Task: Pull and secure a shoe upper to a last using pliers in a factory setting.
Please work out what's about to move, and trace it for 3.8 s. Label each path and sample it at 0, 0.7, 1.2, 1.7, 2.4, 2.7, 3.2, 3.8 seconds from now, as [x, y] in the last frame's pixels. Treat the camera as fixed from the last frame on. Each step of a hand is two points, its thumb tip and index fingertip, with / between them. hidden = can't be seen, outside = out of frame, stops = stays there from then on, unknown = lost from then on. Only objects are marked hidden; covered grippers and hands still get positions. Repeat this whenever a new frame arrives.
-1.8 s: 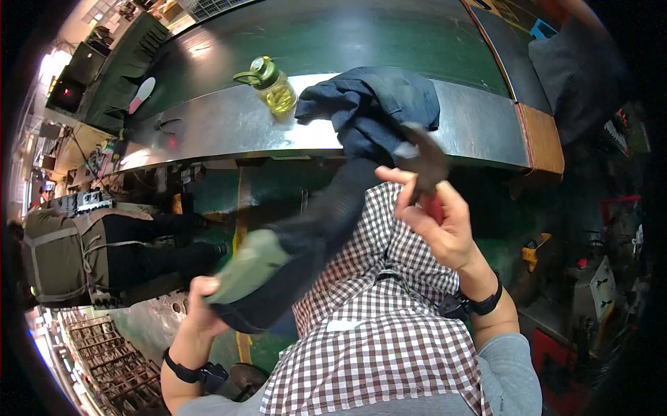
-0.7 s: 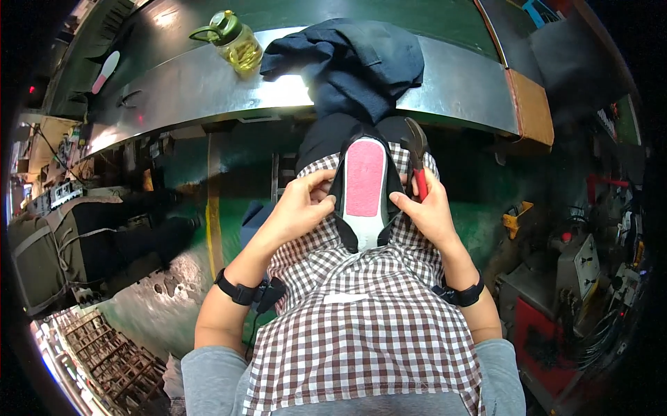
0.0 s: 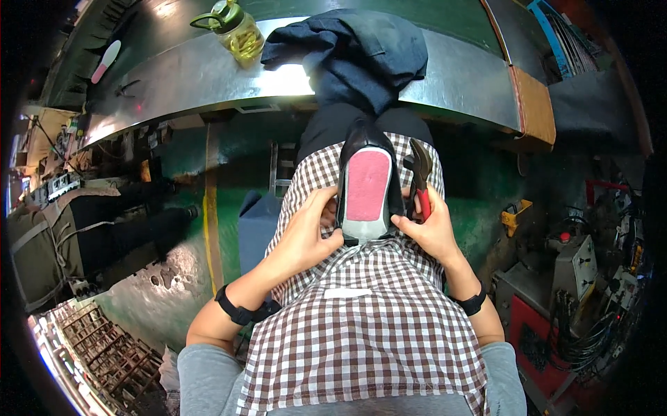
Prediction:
red-handled lasting pliers: [420, 179] [420, 103] [399, 95] [379, 104] [382, 91] [419, 85] [435, 162] [409, 194]
black shoe on green last: [368, 187] [368, 175] [370, 172] [369, 172] [369, 172] [369, 175] [366, 184] [364, 201]
left hand: [338, 230]/[336, 187] [347, 144]/[361, 114] [352, 126]/[361, 112] [352, 123]/[360, 110] [359, 114]/[356, 109] [356, 110]/[352, 108] [358, 123]/[355, 125] [361, 146]/[357, 140]
right hand: [395, 218]/[402, 192] [390, 144]/[401, 126] [395, 121]/[405, 113] [393, 123]/[400, 109] [389, 115]/[399, 103] [404, 123]/[413, 118] [447, 238]/[419, 200] [441, 266]/[410, 238]

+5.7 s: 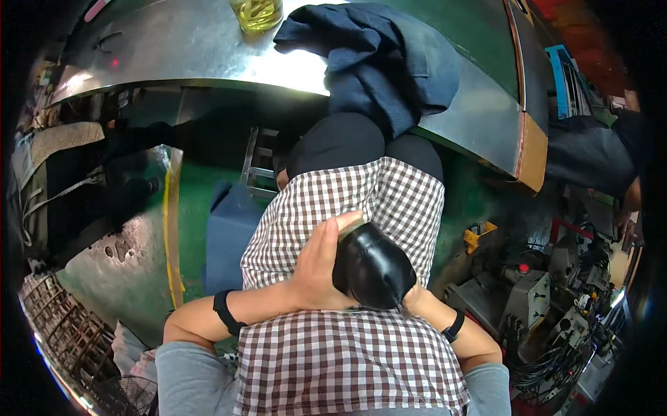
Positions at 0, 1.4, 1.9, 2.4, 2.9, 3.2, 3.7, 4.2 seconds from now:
red-handled lasting pliers: hidden [395, 264] [404, 284] [417, 304] [406, 274] [395, 255] [392, 258] [387, 251]
black shoe on green last: [373, 267] [351, 238] [356, 244] [361, 253] [360, 253] [352, 240] [369, 259] [366, 250]
left hand: [374, 286]/[322, 211] [364, 257]/[306, 172] [373, 272]/[315, 194] [377, 276]/[320, 204] [371, 265]/[326, 188] [348, 258]/[307, 172] [344, 257]/[313, 177] [365, 249]/[315, 178]
right hand: [370, 285]/[376, 278] [369, 298]/[382, 278] [371, 303]/[393, 285] [377, 284]/[382, 276] [376, 277]/[382, 262] [397, 291]/[382, 282] [391, 295]/[384, 275] [369, 275]/[383, 259]

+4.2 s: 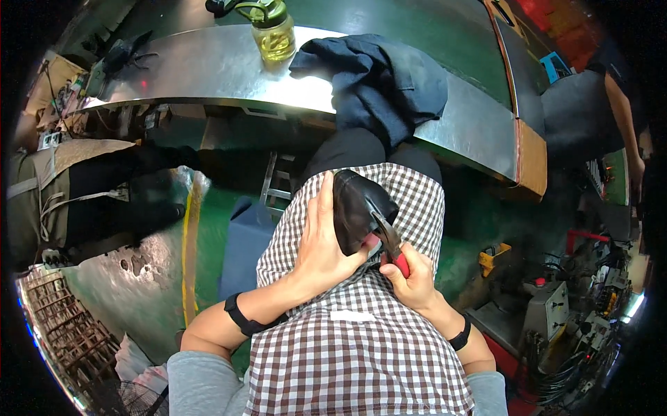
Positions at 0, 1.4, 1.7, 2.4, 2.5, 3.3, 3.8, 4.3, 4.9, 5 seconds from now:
red-handled lasting pliers: [392, 246] [439, 213] [428, 210] [517, 186] [534, 174] [525, 187] [434, 174] [435, 176] [458, 164] [471, 153]
black shoe on green last: [362, 215] [331, 212] [393, 200] [588, 183] [619, 177] [605, 96] hidden hidden hidden hidden
black shoe on green last: outside outside outside outside outside outside outside outside [164, 15] [169, 45]
left hand: [370, 242]/[324, 172] [334, 220]/[291, 152] [370, 169]/[351, 137] [502, 241]/[510, 209] [544, 324]/[557, 302] [620, 258]/[633, 225] [216, 4]/[206, 2] [256, 18]/outside [101, 57]/[137, 41] [89, 93]/[139, 71]
right hand: [374, 269]/[388, 255] [418, 241]/[424, 239] [431, 262]/[408, 217] [491, 194]/[504, 193] [518, 172]/[527, 179] [512, 185]/[517, 187] [415, 184]/[428, 190] [416, 187]/[426, 189] [427, 176]/[439, 164] [431, 168]/[455, 134]

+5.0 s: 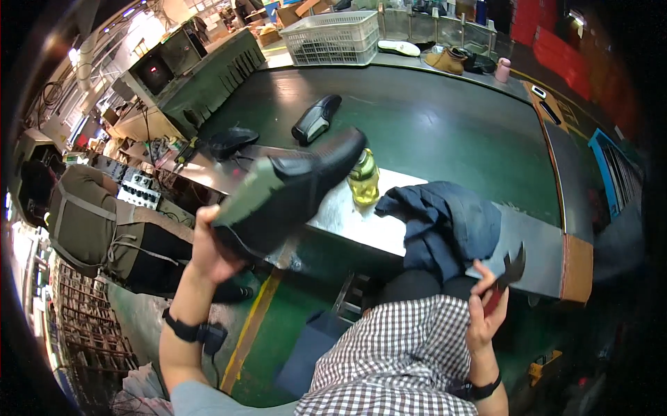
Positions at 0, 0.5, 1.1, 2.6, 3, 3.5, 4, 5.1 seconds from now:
red-handled lasting pliers: [503, 283] [452, 302] [463, 296] [467, 267] [470, 318] [462, 313] [457, 303] [452, 347]
black shoe on green last: [287, 196] [416, 356] [425, 329] [431, 329] [430, 328] [429, 329] [428, 326] [425, 323]
left hand: [215, 204]/[256, 199] [395, 348]/[398, 350] [410, 323]/[406, 310] [441, 283]/[441, 277] [442, 282]/[439, 277] [444, 283]/[441, 280] [441, 304]/[438, 269] [430, 337]/[407, 276]
right hand: [472, 297]/[491, 269] [435, 327]/[439, 328] [442, 321]/[455, 315] [459, 289]/[466, 285] [469, 343]/[463, 346] [469, 336]/[455, 342] [460, 320]/[454, 333] [438, 364]/[443, 362]

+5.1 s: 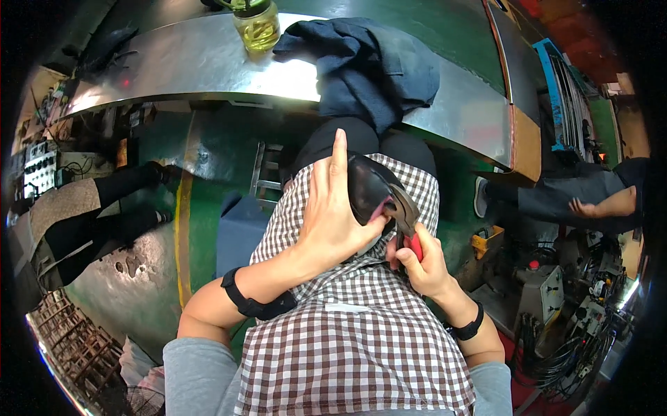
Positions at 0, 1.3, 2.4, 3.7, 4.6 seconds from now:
red-handled lasting pliers: [406, 225] [414, 292] [393, 177] [553, 138] [448, 201]
black shoe on green last: [367, 194] [361, 268] [336, 197] [537, 137] [536, 129]
left hand: [375, 213]/[334, 130] [365, 283]/[378, 276] [312, 228]/[321, 217] [288, 148]/[279, 111] [252, 11]/outside
right hand: [394, 249]/[397, 245] [407, 287]/[417, 281] [374, 221]/[389, 209] [543, 143]/[552, 136] [434, 210]/[439, 211]

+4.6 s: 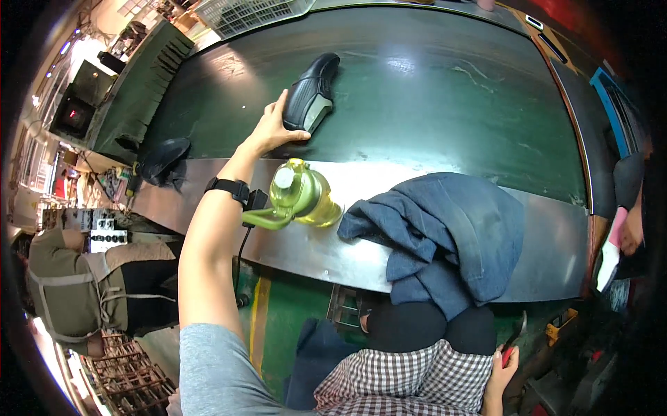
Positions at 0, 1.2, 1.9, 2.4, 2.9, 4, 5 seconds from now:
red-handled lasting pliers: [512, 343] [434, 397] [471, 359] [486, 344] [492, 326] [467, 393] [450, 407]
black shoe on green last: [311, 96] outside [428, 396] [428, 389] [430, 386] [429, 388] [429, 404]
left hand: [307, 138]/[283, 89] outside [399, 386]/[408, 364] [432, 370]/[443, 357] [438, 360]/[444, 355] [452, 359]/[447, 358] [426, 410]/[411, 366]
right hand: [496, 353]/[501, 353] outside/[431, 412] [450, 382]/[461, 378] [459, 372]/[469, 360] [472, 355]/[480, 350] outside/[458, 400] outside/[440, 410]

